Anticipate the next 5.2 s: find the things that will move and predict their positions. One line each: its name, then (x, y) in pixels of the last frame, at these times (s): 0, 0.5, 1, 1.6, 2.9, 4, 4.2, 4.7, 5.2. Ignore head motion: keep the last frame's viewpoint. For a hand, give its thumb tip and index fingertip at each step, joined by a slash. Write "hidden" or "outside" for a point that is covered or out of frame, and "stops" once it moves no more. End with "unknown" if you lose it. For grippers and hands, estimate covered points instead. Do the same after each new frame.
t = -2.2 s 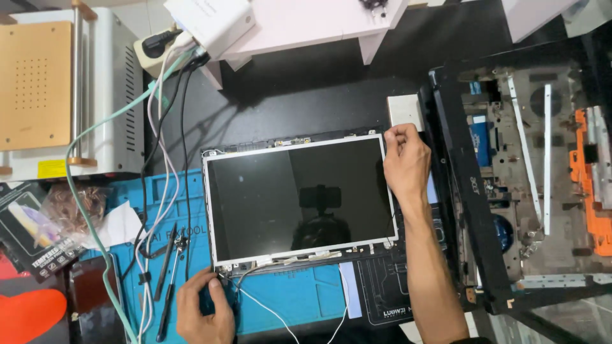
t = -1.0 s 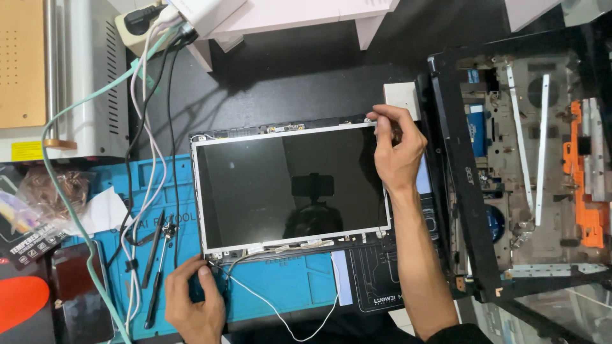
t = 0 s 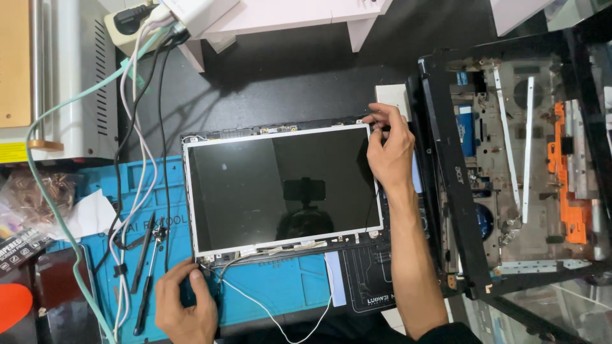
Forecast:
thin white antenna wire: (262, 308) (262, 308) (262, 308) (262, 308) (243, 324) (222, 334) (215, 329) (199, 312) (192, 305)
left hand: (196, 270)/(192, 264) (193, 272)/(190, 267) (189, 271)/(186, 267) (232, 285)/(212, 294) (206, 274)/(201, 267) (183, 283)/(183, 278) (178, 281)/(180, 275) (150, 270)/(151, 263) (160, 272)/(159, 269)
right hand: (381, 131)/(373, 106) (377, 127)/(375, 103) (357, 132)/(358, 112) (278, 210)/(268, 182) (238, 288)/(211, 267) (236, 284)/(208, 266) stops

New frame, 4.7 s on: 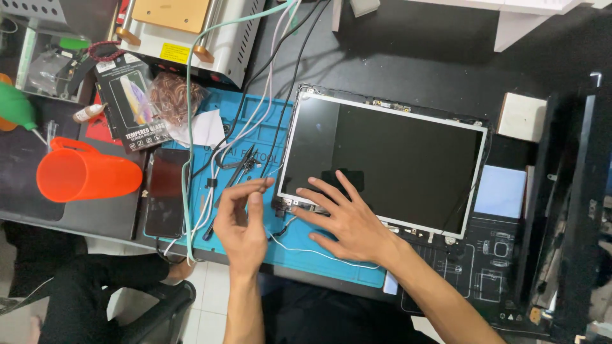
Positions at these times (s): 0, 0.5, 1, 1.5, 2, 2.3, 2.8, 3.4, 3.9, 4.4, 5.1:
silver-edged laptop LCD panel: (382, 164) (382, 164) (382, 164) (382, 164) (382, 164) (382, 164) (382, 164) (385, 164) (385, 163) (387, 162) (395, 166)
thin white antenna wire: (282, 247) (283, 238) (298, 230) (325, 183) (346, 193) (313, 232) (326, 285) stops
left hand: (253, 192)/(255, 187) (265, 197)/(265, 194) (270, 182)/(269, 178) (289, 106)/(292, 104) (318, 241)/(319, 239) (317, 287)/(310, 281) (245, 207)/(242, 210) (307, 197)/(291, 175) (300, 189)/(285, 174) (291, 187)/(280, 171) (290, 188)/(283, 176)
right hand: (310, 238)/(294, 212) (310, 237)/(296, 210) (312, 236)/(297, 210) (315, 235)/(299, 212) (321, 238)/(303, 214) (322, 227)/(311, 201) (387, 174)/(395, 145) (505, 150)/(513, 129) (509, 152)/(523, 126) (504, 151)/(523, 121) (509, 146)/(505, 119)

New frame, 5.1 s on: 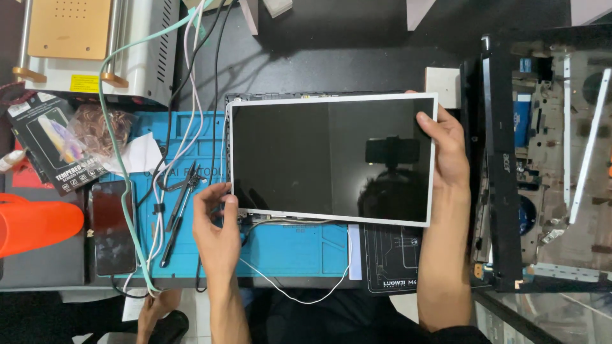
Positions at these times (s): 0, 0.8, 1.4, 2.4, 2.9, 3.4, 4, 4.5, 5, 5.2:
silver-edged laptop LCD panel: (330, 158) (327, 145) (315, 145) (310, 142) (277, 164) (352, 79) outside (589, 156) (576, 152) (576, 152)
left hand: (232, 198)/(223, 189) (218, 203)/(225, 201) (216, 204)/(220, 185) (183, 215)/(206, 189) (179, 204)/(187, 185) (202, 55)/(200, 49) outside/(605, 1) (586, 37)/(584, 16) (466, 55)/(482, 22) (362, 113)/(366, 89)
right hand: (416, 119)/(409, 96) (443, 109)/(417, 96) (409, 114)/(391, 115) (428, 105)/(400, 102) (379, 132)/(368, 104) (510, 106)/(508, 67) outside outside/(585, 275) outside (421, 210)/(425, 200)

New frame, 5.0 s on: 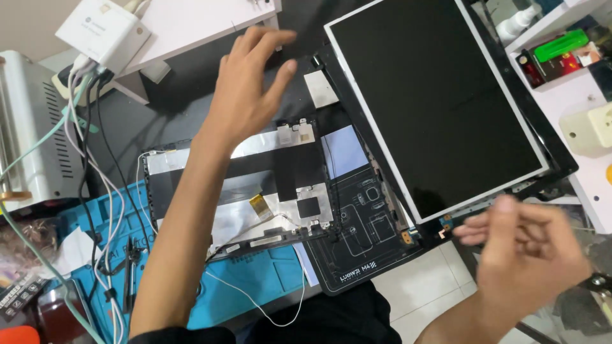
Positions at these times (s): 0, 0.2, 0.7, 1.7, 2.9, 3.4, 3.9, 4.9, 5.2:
left hand: (292, 70)/(290, 40) (238, 146)/(234, 124) (235, 206)/(219, 176) (236, 207)/(221, 175) (235, 207)/(220, 177) (235, 207)/(220, 177) (235, 207)/(221, 178) (231, 208)/(215, 180) (230, 208)/(214, 180)
right hand: (509, 191)/(499, 203) (328, 208)/(332, 196) (275, 201)/(282, 159) (301, 146)/(305, 126) (300, 147)/(300, 125) (299, 147)/(301, 126) (295, 144)/(295, 128) stops

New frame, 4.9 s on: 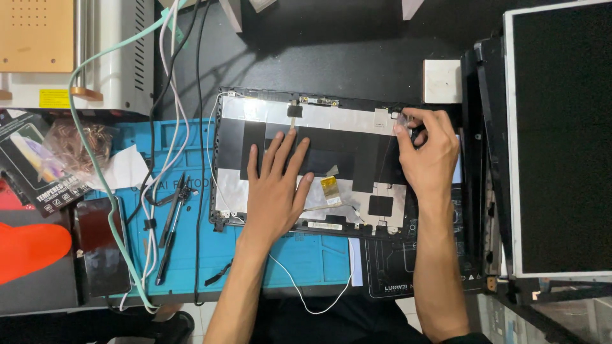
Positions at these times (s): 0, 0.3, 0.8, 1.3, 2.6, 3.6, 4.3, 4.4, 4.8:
black foil-lined laptop lid cover: (314, 162) (314, 162) (314, 160) (314, 154) (311, 152) stops
left hand: (310, 176)/(305, 139) (309, 176)/(304, 139) (304, 173)/(295, 136) (205, 137)/(191, 117) (187, 140)/(179, 131) (183, 139)/(178, 136) stops
right hand: (399, 128)/(407, 111) (397, 129)/(409, 109) (401, 123)/(429, 91) (421, 114)/(447, 95) (438, 122)/(467, 111) (437, 120)/(468, 104) (432, 114)/(450, 96) (431, 115)/(446, 99) (432, 112)/(434, 104)

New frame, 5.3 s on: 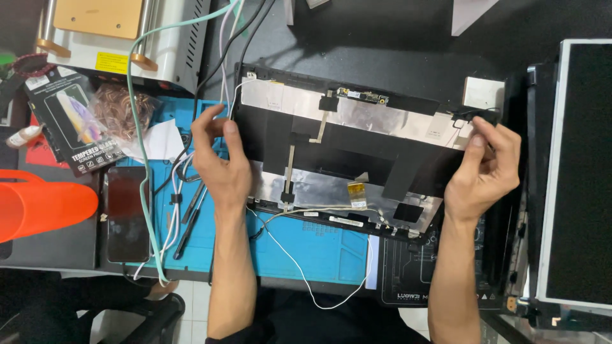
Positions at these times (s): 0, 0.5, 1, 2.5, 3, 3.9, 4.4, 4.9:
black foil-lined laptop lid cover: (352, 155) (353, 157) (353, 159) (343, 164) stops
left hand: (232, 123)/(220, 108) (262, 109)/(250, 79) (243, 138)/(232, 105) (251, 177)/(240, 157) (310, 196)/(304, 165) (293, 194)/(301, 171) (296, 194)/(303, 173) (296, 194)/(300, 178)
right hand: (477, 134)/(475, 122) (478, 135)/(474, 125) (475, 134)/(476, 124) (434, 141)/(447, 115) (380, 167)/(391, 132) (385, 160)/(397, 128) (384, 164)/(399, 129) (439, 152)/(435, 133)

